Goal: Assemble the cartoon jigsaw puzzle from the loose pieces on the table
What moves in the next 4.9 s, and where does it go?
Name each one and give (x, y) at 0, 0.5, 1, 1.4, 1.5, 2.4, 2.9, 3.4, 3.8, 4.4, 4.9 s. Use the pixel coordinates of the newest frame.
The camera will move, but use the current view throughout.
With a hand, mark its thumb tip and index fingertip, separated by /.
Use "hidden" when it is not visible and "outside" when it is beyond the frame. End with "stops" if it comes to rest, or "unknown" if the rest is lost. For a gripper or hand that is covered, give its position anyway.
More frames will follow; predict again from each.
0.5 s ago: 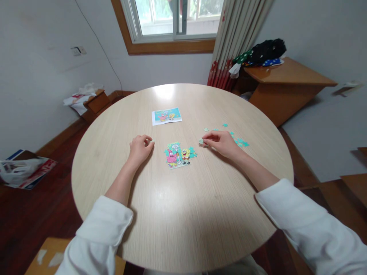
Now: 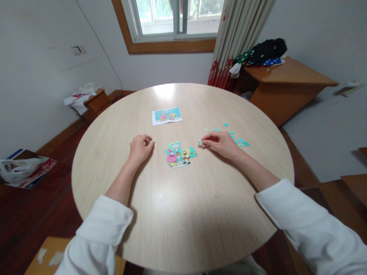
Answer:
pale green edge puzzle piece: (154, 142) (153, 142) (153, 141) (153, 141) (153, 141) (152, 141) (153, 139) (160, 141) (161, 141) (169, 145) (179, 150)
light turquoise puzzle piece: (200, 143) (200, 143) (200, 143) (200, 142) (200, 142) (199, 140) (197, 142) (195, 141) (195, 141) (190, 146) (185, 147)
left hand: (152, 142)/(152, 142) (152, 142)/(152, 142) (152, 142)/(152, 142) (152, 142)/(152, 142) (152, 142)/(152, 142) (151, 142)/(152, 141) (152, 140)/(153, 139) (160, 141)/(161, 142) (161, 142)/(162, 142) (168, 147)/(172, 145) (178, 156)/(182, 150)
right hand: (200, 142)/(202, 143) (199, 142)/(201, 143) (199, 142)/(202, 143) (199, 142)/(202, 142) (199, 142)/(201, 142) (200, 142)/(197, 139) (198, 141)/(194, 141) (194, 141)/(194, 139) (196, 142)/(193, 139) (191, 146)/(187, 140) (187, 150)/(184, 143)

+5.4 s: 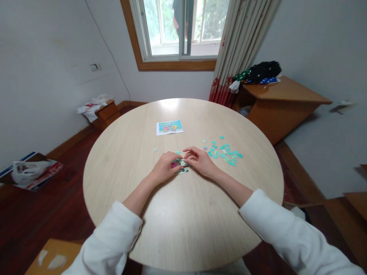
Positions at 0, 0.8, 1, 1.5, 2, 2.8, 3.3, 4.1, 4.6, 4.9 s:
pale green edge puzzle piece: (179, 160) (177, 162) (175, 163) (166, 165) (166, 172) (166, 173) (166, 174) (167, 172) stops
left hand: (181, 166)/(183, 162) (177, 166)/(177, 163) (175, 166)/(175, 164) (167, 168)/(167, 165) (166, 174)/(166, 172) (167, 176)/(165, 173) (166, 176)/(166, 173) (167, 174)/(168, 172) (166, 172)/(168, 167) (159, 172)/(169, 173)
right hand: (184, 161)/(182, 153) (185, 159)/(182, 156) (185, 160)/(182, 158) (183, 166)/(180, 163) (184, 172)/(180, 164) (183, 171)/(179, 165) (183, 172)/(180, 165) (184, 170)/(180, 165) (185, 166)/(181, 160) (195, 157)/(188, 154)

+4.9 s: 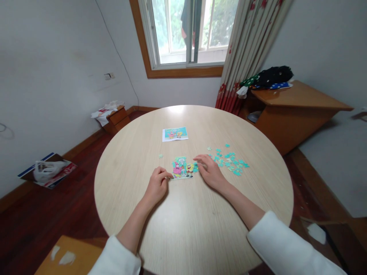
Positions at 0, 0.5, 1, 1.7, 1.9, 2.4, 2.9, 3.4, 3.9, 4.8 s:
left hand: (164, 178)/(173, 180) (164, 179)/(174, 180) (164, 179)/(173, 181) (156, 163)/(161, 159) (155, 156)/(159, 153) (162, 158)/(162, 153) (161, 158)/(163, 156) stops
right hand: (199, 165)/(192, 162) (201, 164)/(194, 162) (201, 163)/(194, 162) (187, 175)/(185, 166) (186, 173)/(185, 165) (189, 169)/(186, 164) (199, 161)/(194, 161) (212, 157)/(210, 155) stops

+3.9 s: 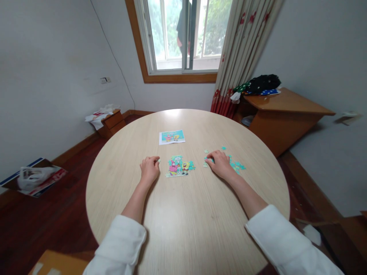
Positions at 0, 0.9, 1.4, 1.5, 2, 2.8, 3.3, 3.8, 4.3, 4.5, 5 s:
pale green puzzle piece: (159, 160) (160, 161) (164, 161) (164, 160) (164, 160) (177, 164) (194, 183) (193, 185) stops
left hand: (156, 162)/(159, 159) (158, 162)/(161, 160) (162, 161)/(163, 160) (163, 160)/(163, 160) (163, 158)/(162, 158) (175, 163)/(177, 164) (193, 182)/(194, 185) (192, 185)/(193, 187) (191, 183)/(192, 186) (190, 181)/(191, 184) (185, 173)/(188, 174)
right hand: (207, 160)/(207, 159) (207, 160)/(206, 159) (207, 160)/(206, 158) (207, 159)/(206, 158) (207, 159)/(206, 158) (207, 160)/(207, 160) (207, 160)/(207, 159) (207, 159)/(207, 159) (204, 160)/(205, 160) (205, 159)/(205, 160) (200, 156)/(200, 157)

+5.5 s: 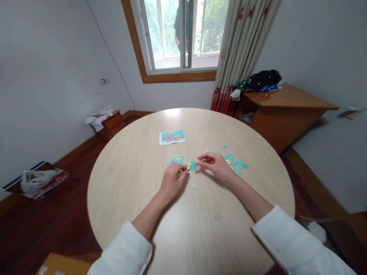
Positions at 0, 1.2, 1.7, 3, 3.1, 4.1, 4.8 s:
pink and turquoise puzzle piece: (197, 163) (192, 168) (192, 169) (191, 169) stops
right hand: (196, 163)/(197, 161) (192, 169)/(192, 168) (191, 171)/(193, 169) (190, 171)/(193, 171) stops

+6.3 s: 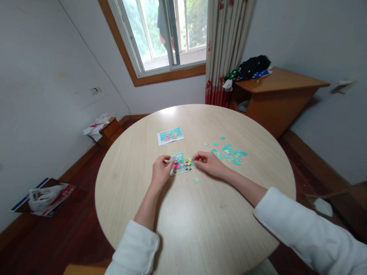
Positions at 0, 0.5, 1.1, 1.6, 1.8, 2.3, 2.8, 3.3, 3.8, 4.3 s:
pink and turquoise puzzle piece: (173, 159) (166, 160) (169, 164) stops
left hand: (173, 160)/(172, 160) (167, 161)/(165, 160) (168, 165)/(168, 163) stops

